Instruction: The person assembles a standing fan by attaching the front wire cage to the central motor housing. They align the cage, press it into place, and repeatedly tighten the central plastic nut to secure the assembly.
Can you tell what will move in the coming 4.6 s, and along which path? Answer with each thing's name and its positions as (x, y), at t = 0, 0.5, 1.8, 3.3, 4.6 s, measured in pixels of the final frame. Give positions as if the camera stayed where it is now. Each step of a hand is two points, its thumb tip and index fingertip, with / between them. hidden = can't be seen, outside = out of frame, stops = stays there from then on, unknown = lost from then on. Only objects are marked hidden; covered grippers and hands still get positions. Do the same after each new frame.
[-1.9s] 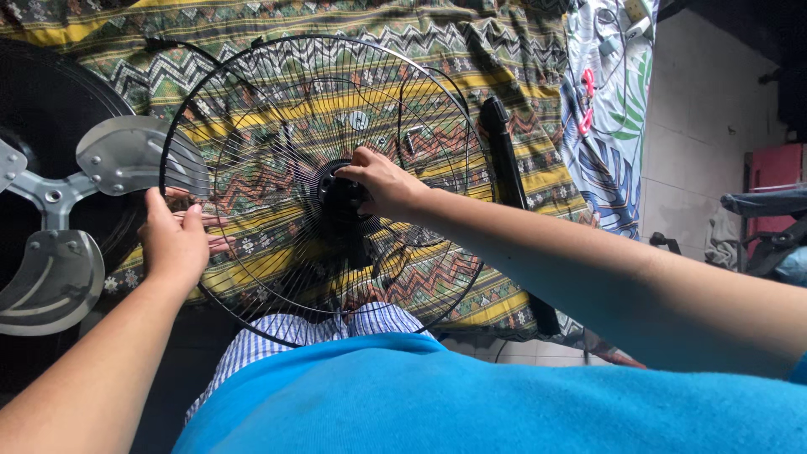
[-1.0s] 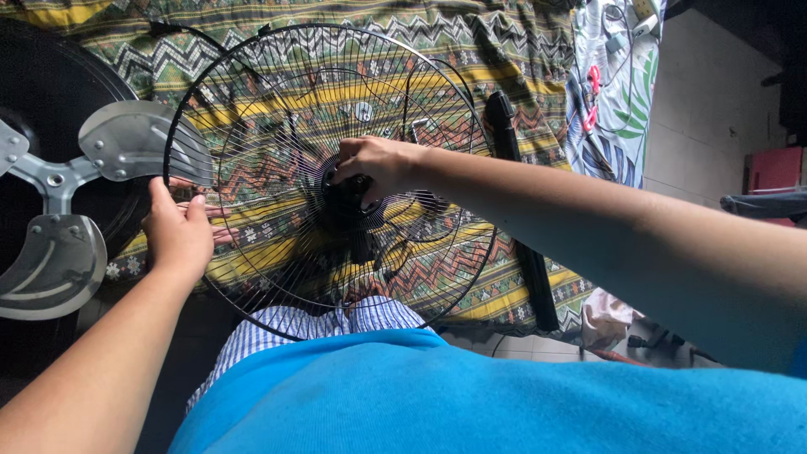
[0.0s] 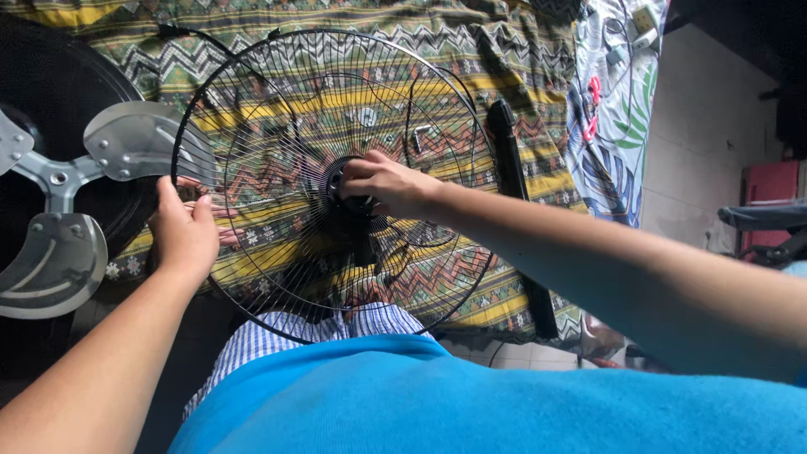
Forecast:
round black wire fan cage: (338, 187) (338, 188) (337, 183) (317, 186) (323, 187)
black plastic ring nut: (358, 189) (397, 165) (483, 178) (345, 188) (486, 171)
left hand: (210, 198)/(197, 182) (209, 197)/(197, 183) (212, 228)/(195, 212) (186, 234)/(178, 222) (194, 239)/(179, 223)
right hand: (368, 214)/(337, 189) (412, 154)/(394, 163) (484, 156)/(475, 176) (342, 215)/(330, 170) (475, 177)/(482, 172)

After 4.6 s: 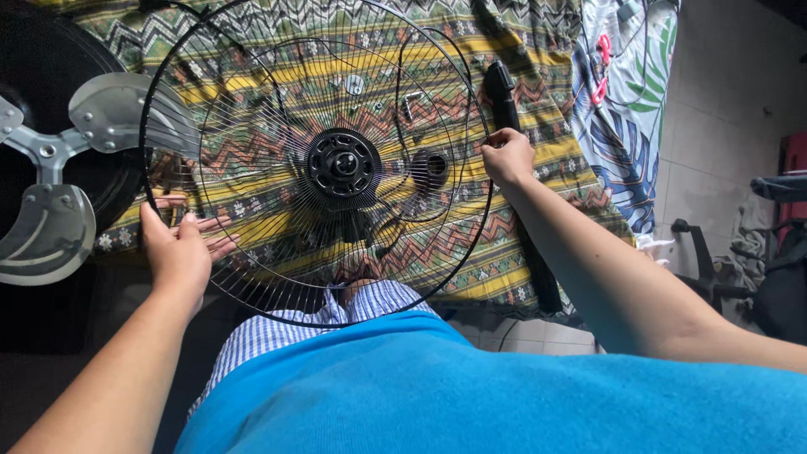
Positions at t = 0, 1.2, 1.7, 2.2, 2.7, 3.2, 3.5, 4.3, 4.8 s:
round black wire fan cage: (324, 160) (321, 160) (310, 155) (305, 158) (307, 161) (295, 164) (301, 167) (286, 158) (269, 152)
black plastic ring nut: (496, 144) (358, 163) (363, 151) (358, 152) (358, 154) (358, 148) (365, 156) (442, 138) (472, 165)
left hand: (193, 213)/(177, 196) (195, 219)/(178, 203) (171, 196)/(160, 184) (168, 195)/(155, 180) (217, 207)/(177, 162) (330, 200)/(293, 152) (323, 200)/(300, 156) (345, 178)/(313, 142) (313, 151)/(302, 146)
right hand: (484, 150)/(491, 145) (343, 167)/(342, 159) (340, 158)/(349, 156) (335, 161)/(346, 158) (336, 164)/(348, 158) (331, 169)/(350, 154) (340, 172)/(350, 156) (409, 133)/(434, 140) (454, 165)/(466, 165)

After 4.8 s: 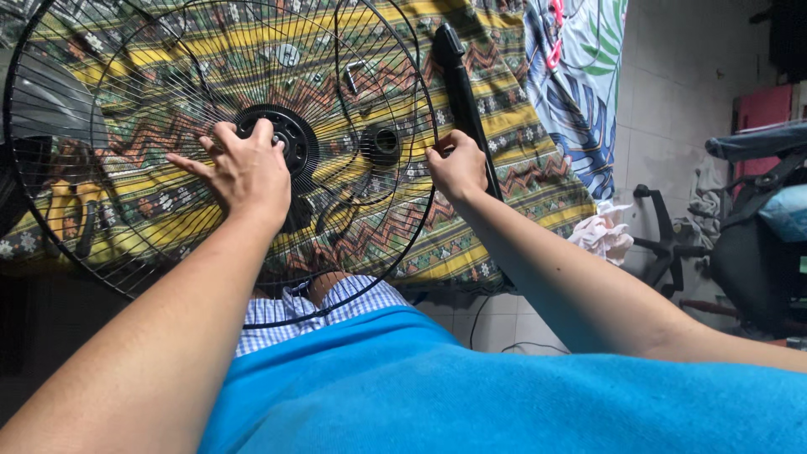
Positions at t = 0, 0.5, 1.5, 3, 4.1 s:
round black wire fan cage: (230, 145) (235, 150) (248, 146) (265, 148) (275, 149)
black plastic ring nut: (445, 150) (445, 152) hidden (472, 189) (492, 192)
left hand: (278, 142)/(265, 137) (280, 150)/(272, 142) (294, 147)/(288, 149) (300, 203)/(254, 135) (88, 157)/(93, 146)
right hand: (428, 150)/(439, 150) (433, 147)/(443, 143) (434, 197)/(433, 185) (449, 183)/(454, 184) (466, 187)/(492, 182)

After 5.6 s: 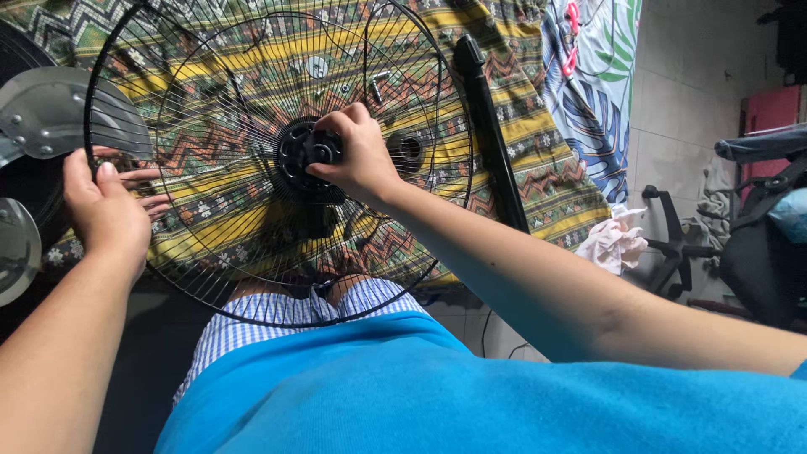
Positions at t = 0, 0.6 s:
right hand: (314, 172)/(322, 128) (321, 193)/(307, 143)

